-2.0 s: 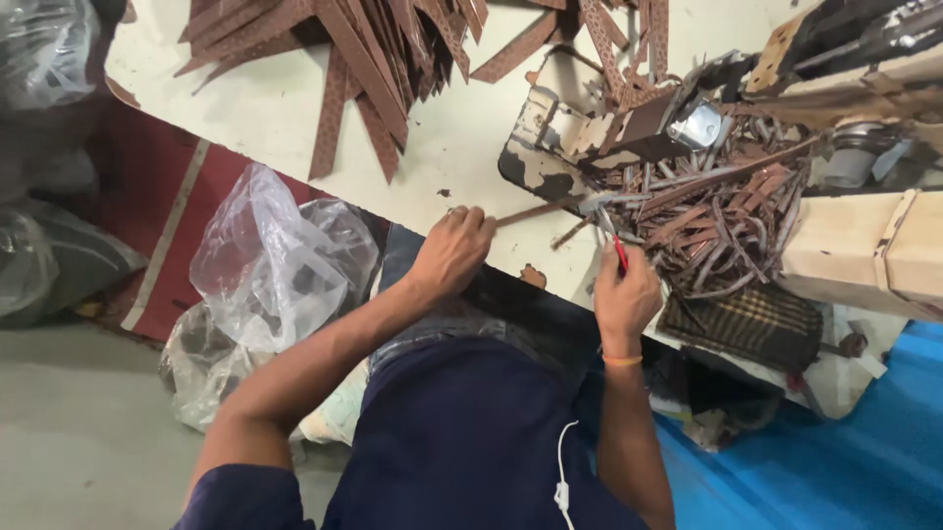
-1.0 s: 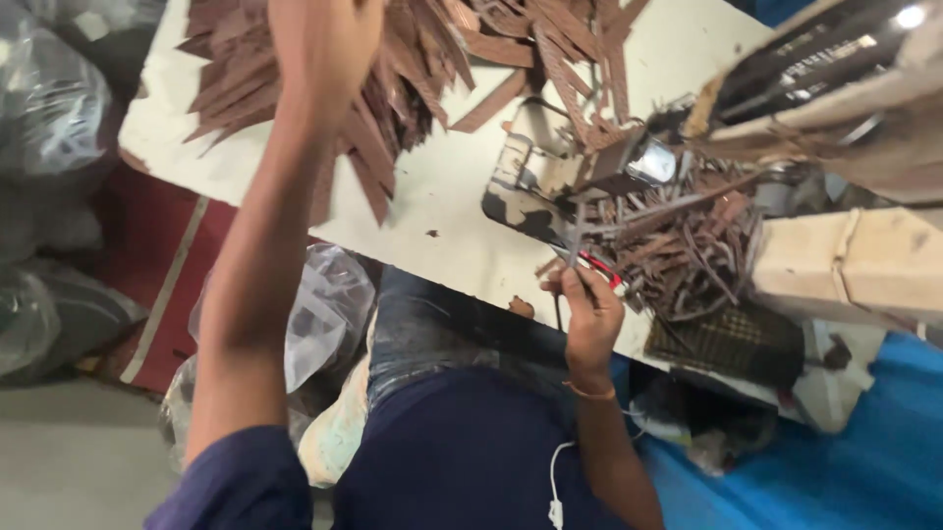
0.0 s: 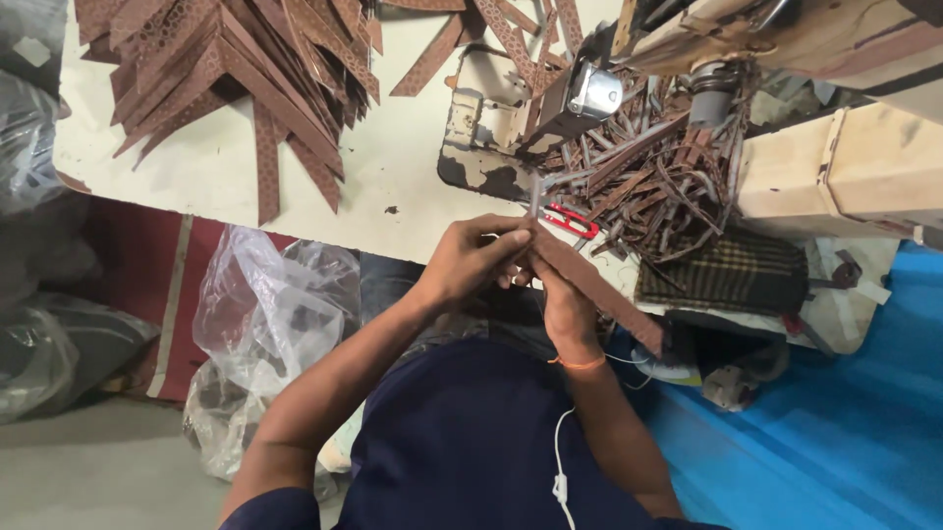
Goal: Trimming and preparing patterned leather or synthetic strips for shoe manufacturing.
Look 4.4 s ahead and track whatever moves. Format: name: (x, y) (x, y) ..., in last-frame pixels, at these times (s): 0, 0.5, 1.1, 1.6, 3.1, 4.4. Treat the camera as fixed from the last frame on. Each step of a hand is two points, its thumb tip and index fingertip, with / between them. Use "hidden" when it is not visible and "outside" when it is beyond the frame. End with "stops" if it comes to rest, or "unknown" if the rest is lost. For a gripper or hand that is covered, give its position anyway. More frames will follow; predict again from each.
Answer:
red thread snips: (567, 219) (567, 219) (567, 219) (567, 219) (567, 219) (544, 223)
thin brown leather strip: (533, 209) (535, 216) (543, 237) (543, 242) (555, 145) hidden
V-shaped patterned brown leather strap: (542, 244) (528, 257) (541, 275) (544, 276) (579, 88) (568, 98)
left hand: (523, 236)/(531, 229) (518, 247)/(527, 231) (529, 279)/(528, 262) (532, 274)/(519, 264) (556, 100)/(552, 56) (477, 145)/(474, 116)
right hand: (538, 252)/(534, 233) (543, 271)/(538, 251) (544, 245)/(563, 224) (547, 230)/(574, 211) (581, 121)/(599, 72) (551, 204)/(533, 210)

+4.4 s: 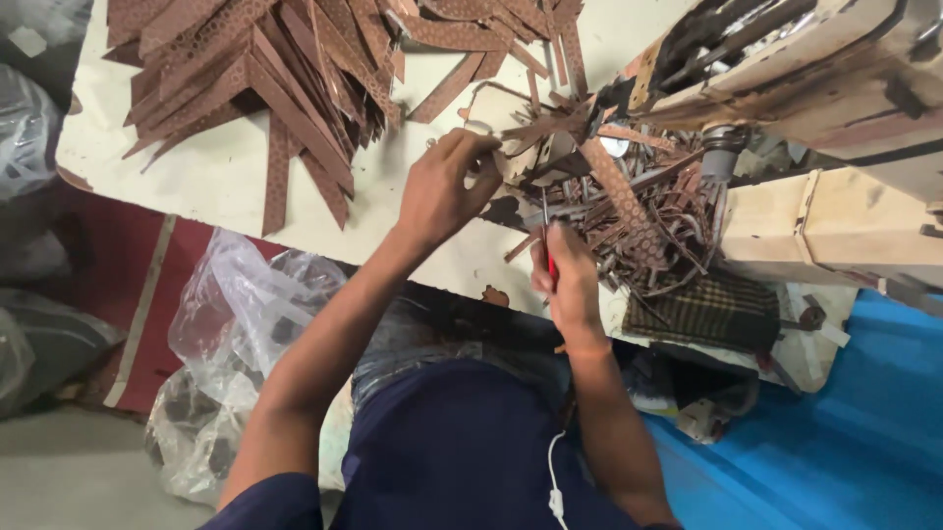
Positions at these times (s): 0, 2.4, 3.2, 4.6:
V-shaped patterned brown leather strap: (585, 135) (586, 48) (548, 109) (548, 109)
bunch of V-shaped patterned brown leather straps: hidden hidden (677, 213) (521, 251)
left hand: (496, 170)/(495, 144) (577, 47)/(577, 72) (658, 233)/(679, 199) (508, 265)/(518, 278)
right hand: (559, 230)/(540, 234) (916, 310)/(933, 301) (733, 196)/(738, 184) (709, 238)/(676, 248)

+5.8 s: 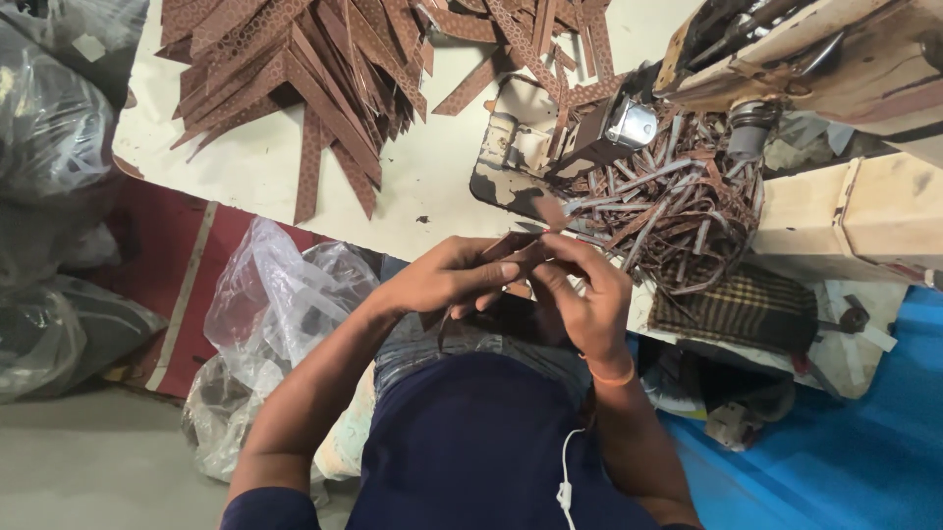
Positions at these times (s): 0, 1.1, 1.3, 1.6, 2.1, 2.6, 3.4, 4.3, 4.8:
red thread snips: (566, 237) (566, 237) (566, 237) (566, 237) (566, 237) (566, 237) (566, 237) (525, 261) (521, 272)
bunch of V-shaped patterned brown leather straps: (525, 256) (542, 257) (544, 254) (544, 250) (471, 218) outside hidden hidden hidden
thin brown leather strip: hidden hidden hidden hidden hidden (547, 250) (534, 244) (522, 238) (519, 241)
left hand: (513, 270)/(523, 288) (508, 295)/(539, 246) (514, 289)/(542, 237) (510, 288)/(538, 238) (461, 239)/(444, 167) (234, 0)/outside (519, 255)/(529, 245) (486, 242)/(487, 234) (488, 241)/(482, 236)
right hand: (542, 264)/(542, 249) (527, 348)/(539, 290) (532, 304)/(537, 289) (566, 294)/(565, 298) (545, 308)/(544, 282) (557, 239)/(559, 223) (550, 252)/(552, 240) (527, 270)/(535, 266) (526, 276)/(536, 276)

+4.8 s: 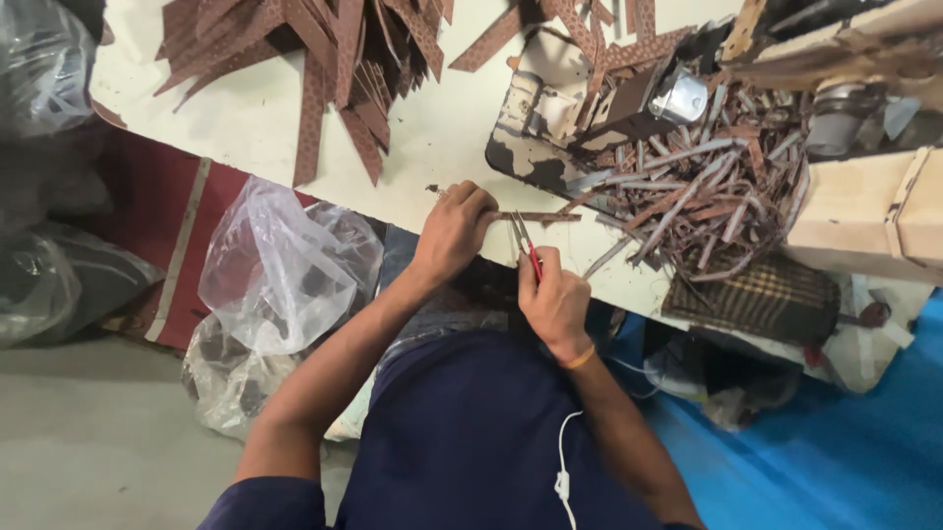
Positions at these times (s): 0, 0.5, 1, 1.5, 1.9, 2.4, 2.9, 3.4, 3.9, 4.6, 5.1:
red thread snips: (529, 250) (532, 253) (548, 251) (605, 232) (604, 218) stops
thin brown leather strip: (528, 216) (526, 214) (527, 212) (528, 214) (516, 207) (567, 234) (586, 211) (601, 211) (595, 180) (598, 228) (602, 242)
V-shaped patterned brown leather strap: hidden hidden hidden hidden hidden outside (581, 253) (600, 247) (600, 208) (578, 263) (585, 289)
left hand: (495, 215)/(489, 210) (493, 214)/(488, 208) (493, 215)/(490, 210) (495, 218)/(493, 210) (491, 244)/(503, 221) outside (563, 235)/(563, 228) (588, 242)/(594, 230) (587, 202)/(591, 201) (573, 250)/(582, 239) (581, 283)/(582, 267)
right hand: (533, 254)/(543, 254) (536, 257)/(547, 255) (552, 254)/(561, 256) (598, 236)/(608, 237) (548, 229)/(541, 214) (579, 225)/(561, 214) (583, 239)/(575, 222) (601, 243)/(586, 234) (594, 274)/(598, 261) (605, 282)/(595, 262) (597, 258)/(601, 253)

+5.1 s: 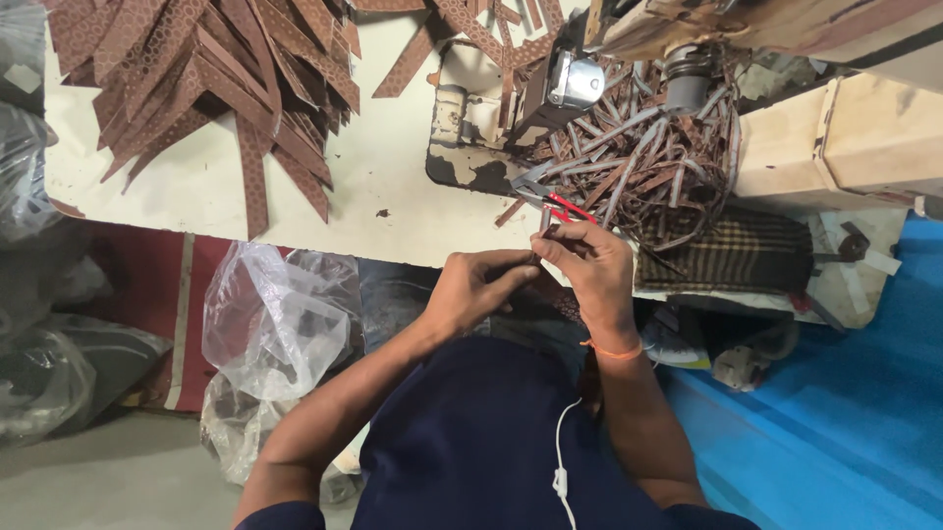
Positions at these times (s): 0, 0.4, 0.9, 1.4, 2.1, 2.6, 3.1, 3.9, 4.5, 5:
red thread snips: (560, 205) (560, 205) (560, 205) (560, 205) (560, 205) (560, 205) (545, 204) (520, 173) (519, 156) (519, 190)
thin brown leather strip: (544, 230) (544, 241) (537, 186) (519, 144) (534, 123) (537, 126) hidden hidden hidden hidden
V-shaped patterned brown leather strap: (541, 278) (547, 286) (543, 241) (560, 102) (561, 66) (563, 65) (537, 84) (543, 76) stops
left hand: (531, 273)/(533, 257) (532, 278)/(518, 267) (530, 233)/(520, 211) (548, 94)/(532, 71) (541, 83)/(533, 32) (540, 84)/(533, 33) (505, 120)/(486, 69) (472, 129)/(436, 79) (403, 75)/(385, 48) (527, 103)/(534, 82)
right hand: (540, 247)/(544, 241) (543, 232)/(571, 218) (525, 265)/(546, 212) (546, 122)/(562, 83) (562, 96)/(580, 45) (562, 102)/(581, 50) (543, 209)/(553, 187) (518, 141)/(504, 164) (521, 161)/(508, 180) (567, 138)/(574, 83)

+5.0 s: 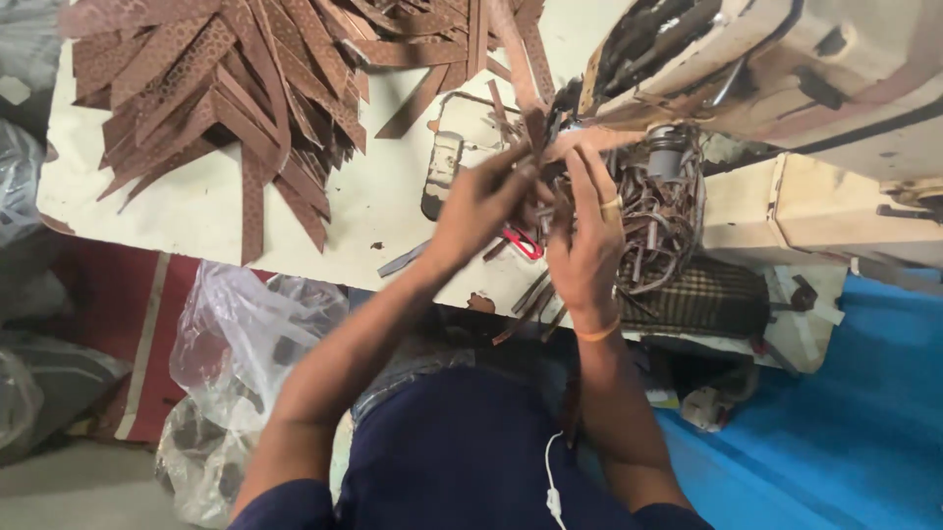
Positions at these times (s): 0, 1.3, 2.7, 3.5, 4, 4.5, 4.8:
red thread snips: (517, 241) (517, 241) (490, 258) (490, 271) (501, 270) (517, 268) (517, 268)
V-shaped patterned brown leather strap: (548, 141) (486, 66) (520, 139) stops
thin brown strip with grey backing: (413, 258) (413, 258) (431, 264) (418, 266) (402, 294) (435, 284) (449, 290)
left hand: (530, 167)/(535, 147) (494, 72)/(489, 90) (425, 275)/(438, 252) (427, 274)/(437, 257) (422, 272)/(424, 254) (273, 93)/(277, 49) (245, 82)/(241, 81)

